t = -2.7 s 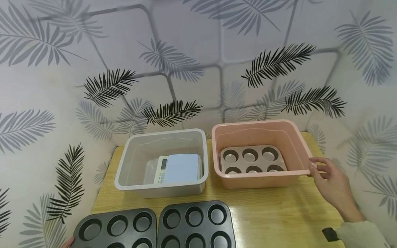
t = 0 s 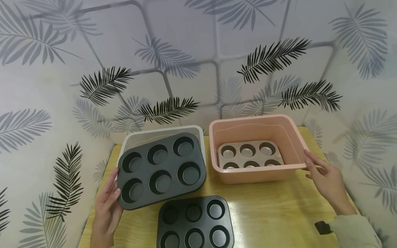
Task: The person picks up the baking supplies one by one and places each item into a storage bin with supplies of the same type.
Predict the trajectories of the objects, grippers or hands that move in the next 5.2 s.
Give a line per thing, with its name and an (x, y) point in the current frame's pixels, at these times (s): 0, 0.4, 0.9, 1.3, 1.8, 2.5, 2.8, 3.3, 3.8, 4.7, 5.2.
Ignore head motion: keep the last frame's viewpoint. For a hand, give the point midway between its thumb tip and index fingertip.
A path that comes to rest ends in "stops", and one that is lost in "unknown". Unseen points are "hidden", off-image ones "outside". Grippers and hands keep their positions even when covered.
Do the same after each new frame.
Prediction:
black six-cup muffin tin: (159, 169) (171, 160) (184, 152) (199, 148) (213, 143) (237, 141) (242, 140) (249, 140) (251, 140) (252, 147) (253, 149)
left hand: (126, 174) (137, 165) (149, 154) (163, 148) (176, 141) (200, 137) (205, 135) (213, 133) (218, 132) (228, 136) (230, 140)

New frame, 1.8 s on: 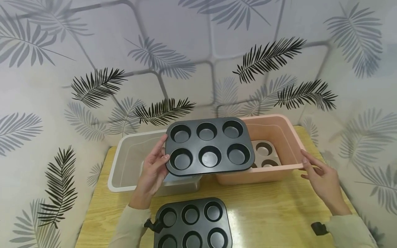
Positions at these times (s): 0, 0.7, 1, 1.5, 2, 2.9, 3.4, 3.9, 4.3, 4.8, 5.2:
black six-cup muffin tin: (209, 145) (234, 142) (239, 140) (245, 141) (248, 141) (249, 147) (249, 150) (247, 157) stops
left hand: (172, 143) (196, 138) (201, 136) (209, 134) (215, 133) (225, 137) (226, 141) (229, 141) (226, 142) (223, 145) (219, 149)

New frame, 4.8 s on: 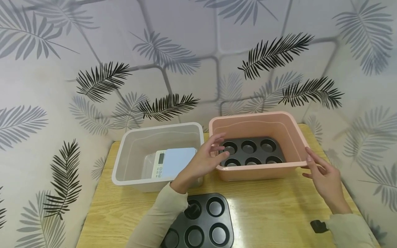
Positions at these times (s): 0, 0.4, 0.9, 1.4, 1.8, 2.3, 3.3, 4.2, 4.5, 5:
left hand: (226, 142) (223, 145) (217, 153) (214, 162) (206, 171) (200, 180) (172, 187) (161, 198) (162, 203) (161, 207)

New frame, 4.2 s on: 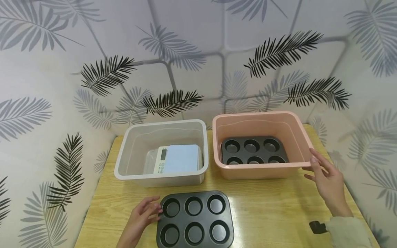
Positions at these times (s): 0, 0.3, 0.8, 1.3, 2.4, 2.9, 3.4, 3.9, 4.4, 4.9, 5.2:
black six-cup muffin tin: (195, 219) (195, 219) (195, 219) (194, 219) (196, 218) (196, 216) (200, 216) (200, 205) (202, 195) (205, 183) (209, 170)
left hand: (163, 194) (163, 199) (162, 203) (166, 206) (167, 206) (163, 206) (163, 204) (161, 197) (163, 189) (165, 176) (168, 167)

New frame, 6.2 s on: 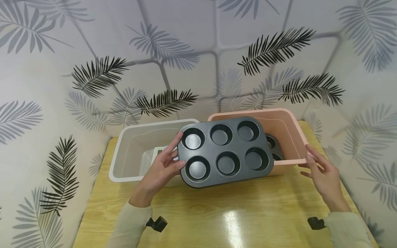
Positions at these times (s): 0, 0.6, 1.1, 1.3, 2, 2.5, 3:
black six-cup muffin tin: (225, 149) (239, 145) (246, 139) (248, 137) (251, 134) (253, 136) (255, 137)
left hand: (186, 145) (201, 136) (209, 130) (212, 128) (220, 124) (225, 125) (229, 125)

